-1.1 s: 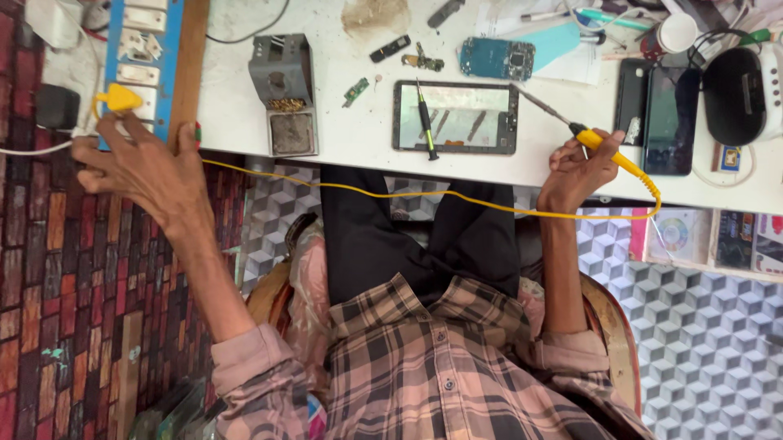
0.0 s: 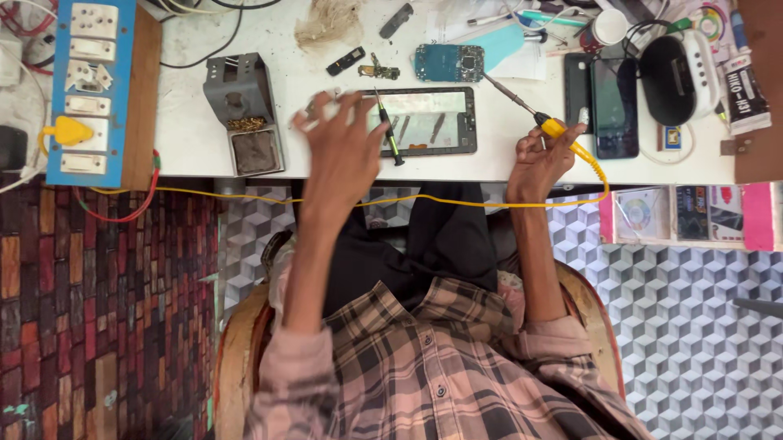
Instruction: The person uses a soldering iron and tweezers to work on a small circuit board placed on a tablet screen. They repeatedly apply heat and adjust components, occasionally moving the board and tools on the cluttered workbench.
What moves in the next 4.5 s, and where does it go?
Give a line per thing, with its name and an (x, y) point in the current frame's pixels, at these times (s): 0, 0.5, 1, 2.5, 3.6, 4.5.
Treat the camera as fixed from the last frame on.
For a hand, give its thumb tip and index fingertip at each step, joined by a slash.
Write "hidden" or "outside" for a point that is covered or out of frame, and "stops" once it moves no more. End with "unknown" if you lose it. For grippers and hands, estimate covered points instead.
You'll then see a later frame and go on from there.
yellow soldering iron: (553, 127) (557, 129) (559, 132) (517, 137) (512, 151) (544, 126)
blue circuit board: (449, 62) (449, 56) (442, 106) (418, 124) (413, 128) (409, 126)
green and black screwdriver: (388, 128) (388, 128) (388, 128) (356, 153) (384, 120) (382, 111)
left hand: (380, 132)/(371, 106) (435, 77)/(433, 44) (408, 114)/(410, 115) (358, 150)/(360, 141) (389, 117)/(389, 106) (392, 109)/(396, 98)
right hand: (585, 130)/(549, 127) (586, 131)/(552, 127) (588, 135)/(556, 131) (532, 129)/(525, 137) (527, 145)/(518, 147) (563, 130)/(547, 119)

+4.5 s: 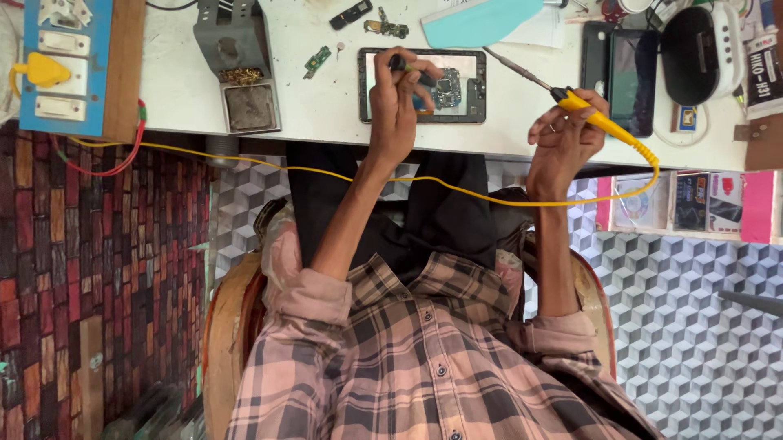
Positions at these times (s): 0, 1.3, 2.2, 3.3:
yellow soldering iron: (573, 103) (546, 107) (549, 98) (553, 110)
green and black screwdriver: (404, 68) (420, 72) (427, 63) (414, 66)
left hand: (413, 69)/(418, 57) (400, 68)/(402, 56) (398, 67)/(394, 58) (392, 61)/(389, 50)
right hand: (593, 108)/(576, 95) (572, 91)/(556, 106) (574, 89)/(554, 93) (579, 93)/(565, 109)

